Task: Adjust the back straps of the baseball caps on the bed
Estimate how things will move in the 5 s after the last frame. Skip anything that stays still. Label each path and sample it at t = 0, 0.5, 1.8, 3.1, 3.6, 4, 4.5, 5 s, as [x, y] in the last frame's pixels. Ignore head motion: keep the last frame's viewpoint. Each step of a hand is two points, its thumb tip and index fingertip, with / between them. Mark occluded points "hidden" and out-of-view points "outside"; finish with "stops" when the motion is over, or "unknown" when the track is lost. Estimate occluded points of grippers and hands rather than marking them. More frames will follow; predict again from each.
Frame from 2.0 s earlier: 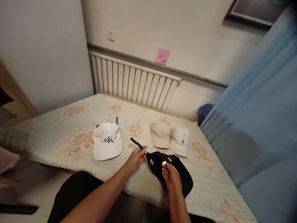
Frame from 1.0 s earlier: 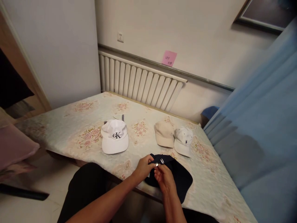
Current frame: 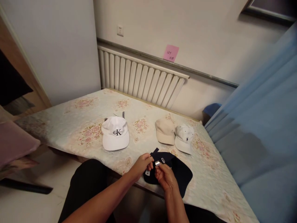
left hand: [154, 158]/[154, 161] [153, 158]/[153, 160] [152, 167]/[153, 169] [155, 163]/[154, 167] [153, 165]/[153, 167] [155, 168]/[156, 164] [156, 168]/[157, 165] [154, 167]/[156, 162]

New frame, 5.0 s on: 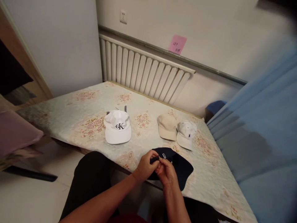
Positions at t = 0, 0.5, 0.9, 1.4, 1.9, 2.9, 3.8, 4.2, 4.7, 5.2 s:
left hand: [157, 161]/[159, 157] [153, 160]/[153, 155] [154, 160]/[153, 154] [153, 160]/[153, 160] [155, 160]/[152, 159] [155, 162]/[156, 160] stops
right hand: [159, 158]/[162, 161] [158, 159]/[158, 158] [158, 160]/[159, 161] [157, 160]/[158, 161] [156, 161]/[159, 162] [159, 160]/[161, 167] [163, 157]/[162, 159] [163, 156]/[162, 158] [165, 156]/[164, 158] [167, 156]/[166, 157]

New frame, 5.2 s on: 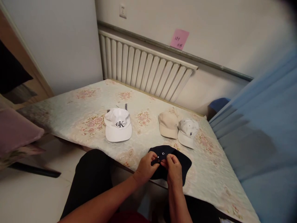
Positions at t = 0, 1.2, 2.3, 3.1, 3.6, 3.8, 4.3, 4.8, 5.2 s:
left hand: [156, 164]/[157, 159] [160, 158]/[157, 162] [159, 157]/[156, 162] [159, 159]/[161, 158] stops
right hand: [167, 154]/[166, 156] [160, 156]/[159, 159] [167, 151]/[165, 157] [165, 156]/[163, 160] [163, 158]/[163, 156] [163, 157]/[163, 153] [163, 159]/[164, 155] stops

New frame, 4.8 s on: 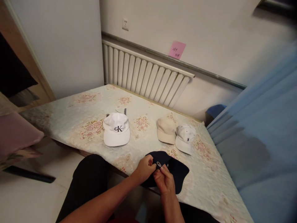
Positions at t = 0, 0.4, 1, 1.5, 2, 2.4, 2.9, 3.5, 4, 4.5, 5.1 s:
left hand: [154, 165]/[152, 165] [156, 166]/[154, 165] [157, 164]/[154, 167] [157, 168]/[153, 168] [158, 167]/[152, 168] [156, 165]/[151, 167] [154, 167]/[152, 168] [152, 167]/[151, 169] [153, 165]/[151, 168] [151, 170]/[152, 164] [150, 163]/[152, 153]
right hand: [159, 167]/[161, 161] [159, 166]/[161, 162] [159, 166]/[160, 162] [159, 167]/[160, 162] [158, 168]/[158, 162] [157, 167]/[158, 161] [158, 167]/[160, 163] [156, 167]/[158, 164] [158, 163]/[158, 167] [157, 162]/[159, 168] [153, 160]/[157, 165]

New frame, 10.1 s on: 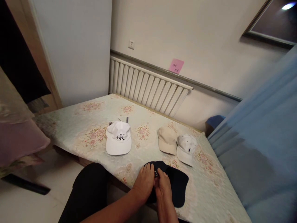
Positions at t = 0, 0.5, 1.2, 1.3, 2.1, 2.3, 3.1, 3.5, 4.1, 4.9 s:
dark navy baseball cap: [165, 182] [165, 183] [165, 182] [165, 182] [162, 176] [162, 175] [161, 176] [161, 176] [160, 175] [159, 176]
left hand: [150, 176]/[153, 166] [149, 176]/[152, 167] [148, 176]/[152, 167] [148, 175]/[153, 166] [149, 169]/[152, 160] [149, 167]/[152, 158] [151, 169]/[152, 159] [148, 170]/[151, 160] [145, 171]/[149, 162] [146, 172]/[149, 162]
right hand: [159, 167]/[159, 173] [155, 169]/[157, 173] [163, 163]/[165, 168] [163, 163]/[165, 166] [167, 164]/[166, 162] [166, 164]/[166, 162] [158, 163]/[160, 170] [157, 163]/[159, 166] [160, 159]/[160, 163] [163, 160]/[164, 167]

